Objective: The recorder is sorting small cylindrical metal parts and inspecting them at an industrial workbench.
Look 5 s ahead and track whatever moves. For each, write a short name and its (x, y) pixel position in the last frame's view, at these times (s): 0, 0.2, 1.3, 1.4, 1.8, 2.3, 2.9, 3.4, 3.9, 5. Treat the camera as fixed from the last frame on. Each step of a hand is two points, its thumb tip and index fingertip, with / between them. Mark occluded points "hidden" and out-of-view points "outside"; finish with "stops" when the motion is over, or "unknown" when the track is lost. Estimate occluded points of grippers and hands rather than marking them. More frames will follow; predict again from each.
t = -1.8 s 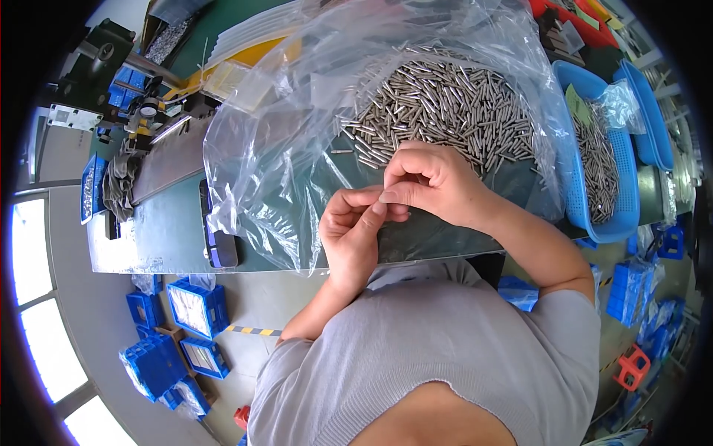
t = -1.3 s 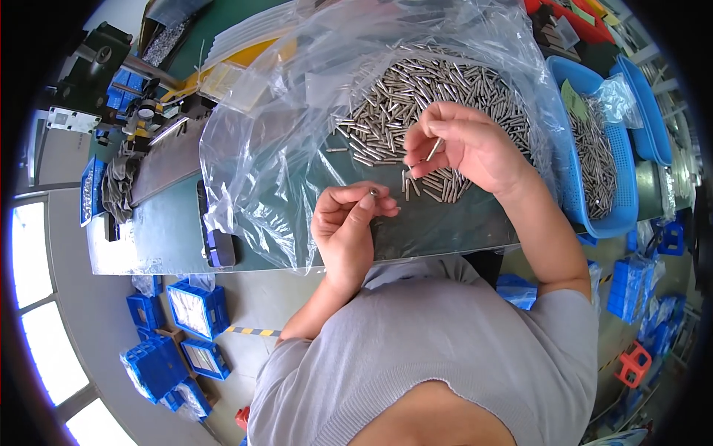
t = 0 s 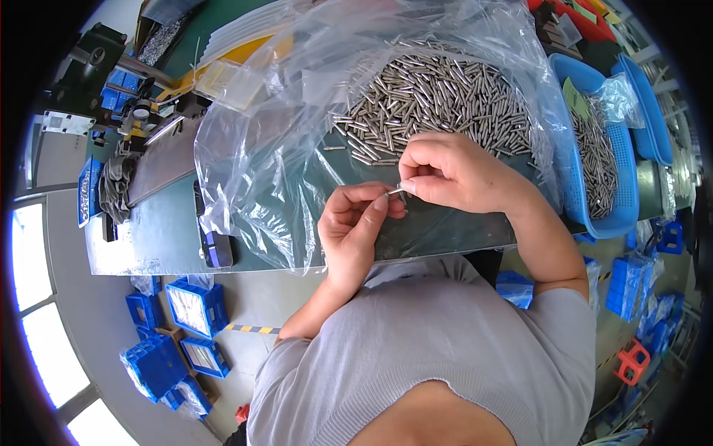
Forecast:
small metal ring gauge: (385, 194) (384, 195) (372, 191) (370, 190) (381, 194) (376, 199) (373, 193) stops
small steel pin: hidden hidden (398, 200) (392, 187) (390, 189) (395, 186) (402, 183) (391, 171) (381, 189) hidden
right hand: (413, 186)/(415, 179) (400, 189)/(403, 184) (405, 190)/(406, 180) (406, 185)/(410, 174) (398, 179)/(410, 170) (383, 194)/(396, 188) (416, 177)/(413, 172) (405, 165)/(401, 162) (393, 187)/(393, 184) (418, 175)/(421, 165)

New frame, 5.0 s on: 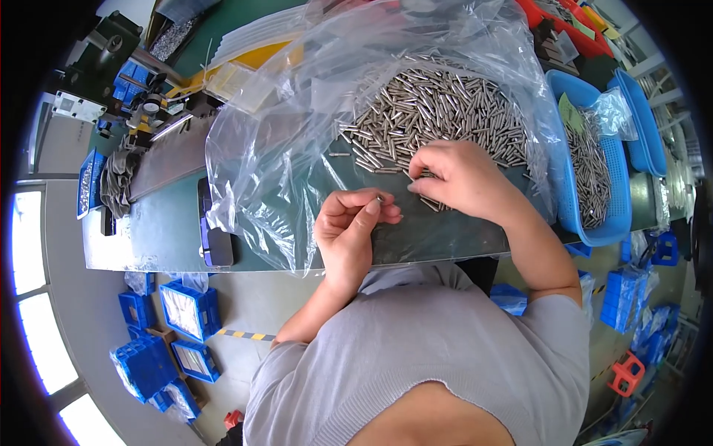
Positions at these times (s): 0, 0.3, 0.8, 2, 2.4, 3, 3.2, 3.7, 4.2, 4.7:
small steel pin: hidden hidden hidden hidden hidden (386, 189) (380, 192) (419, 154) hidden hidden
right hand: (418, 183)/(421, 174) (415, 178)/(420, 168) (413, 167)/(419, 163) (431, 122)/(420, 140) (400, 177)/(391, 166) (395, 177)/(395, 176) (390, 190)/(392, 186) (422, 142)/(419, 149) (396, 191)/(396, 181) (395, 162)/(400, 170)

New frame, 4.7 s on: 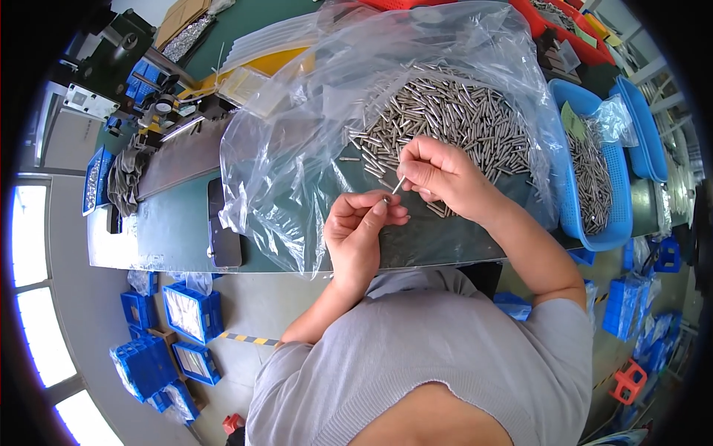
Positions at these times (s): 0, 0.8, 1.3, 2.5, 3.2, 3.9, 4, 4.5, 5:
small metal ring gauge: (388, 200) (379, 199) (382, 194) (377, 203) (379, 198) (373, 202) (375, 200) (382, 203) (386, 203)
small steel pin: (399, 185) (386, 193) (384, 190) hidden hidden hidden hidden hidden hidden
right hand: (403, 167)/(408, 175) (395, 184)/(403, 184) (390, 186)/(394, 186) (392, 204)/(395, 197) (615, 151)/(615, 138) (383, 188)/(393, 178) (391, 185)/(403, 180) (403, 183)/(405, 182) (393, 195)/(396, 193)

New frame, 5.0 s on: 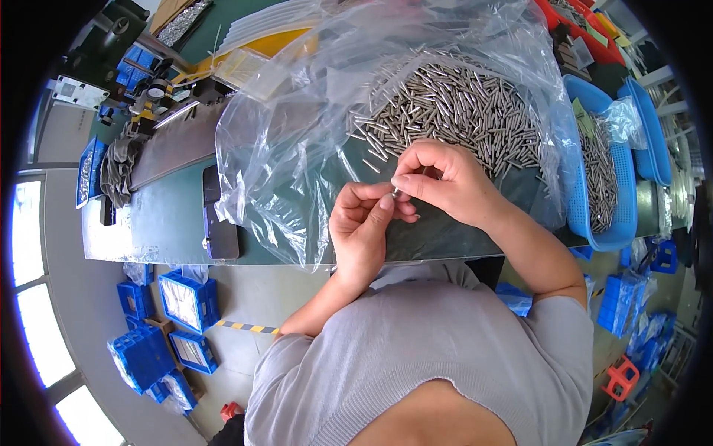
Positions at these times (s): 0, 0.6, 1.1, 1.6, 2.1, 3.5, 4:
small steel pin: (396, 190) (411, 169) hidden hidden hidden hidden hidden
small steel pin: hidden hidden hidden hidden hidden (430, 185) (414, 180)
right hand: (401, 185)/(405, 184) (423, 152)/(421, 158) (386, 176)/(389, 164) (421, 183)/(429, 179) (407, 193)/(416, 187) (432, 191)/(436, 181) (421, 173)/(429, 170)

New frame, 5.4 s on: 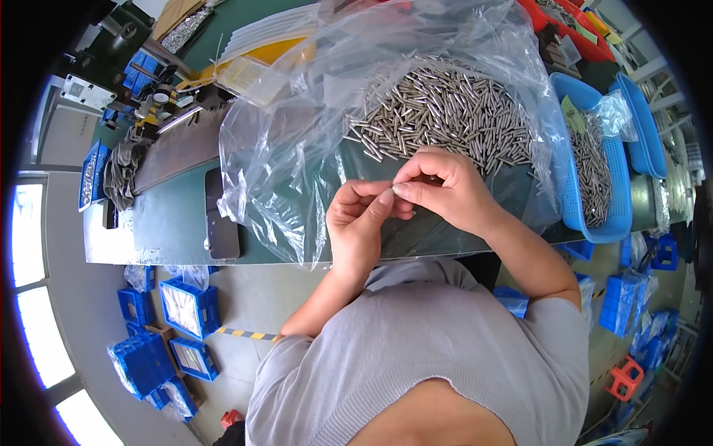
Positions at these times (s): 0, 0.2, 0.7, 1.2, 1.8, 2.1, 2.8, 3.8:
small steel pin: hidden hidden (418, 180) (412, 186) (397, 191) (442, 165) hidden hidden
small steel pin: hidden hidden hidden hidden hidden hidden (416, 171) (396, 192)
right hand: (402, 189)/(404, 184) (428, 162)/(425, 165) (433, 189)/(432, 177) (432, 179)/(436, 176) (407, 191)/(411, 191) (452, 152)/(448, 160) (430, 185)/(425, 177) (404, 187)/(404, 186)

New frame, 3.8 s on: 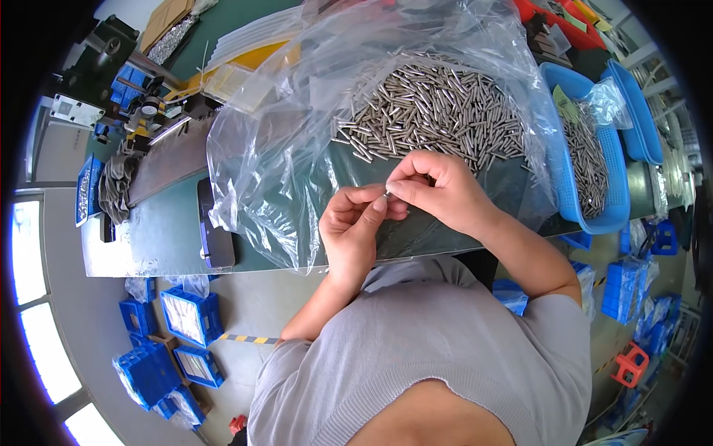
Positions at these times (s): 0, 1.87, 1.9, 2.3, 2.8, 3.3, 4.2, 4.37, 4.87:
small steel pin: hidden hidden hidden (395, 185) (386, 192) (429, 177) (396, 189) (390, 193) (415, 174)
right hand: (395, 186)/(395, 185) (413, 178)/(422, 169) (413, 178)/(423, 170) (409, 175)/(411, 172) (394, 190)/(398, 190) (433, 168)/(440, 170) (407, 181)/(403, 179) (401, 187)/(400, 186) (437, 166)/(431, 167)

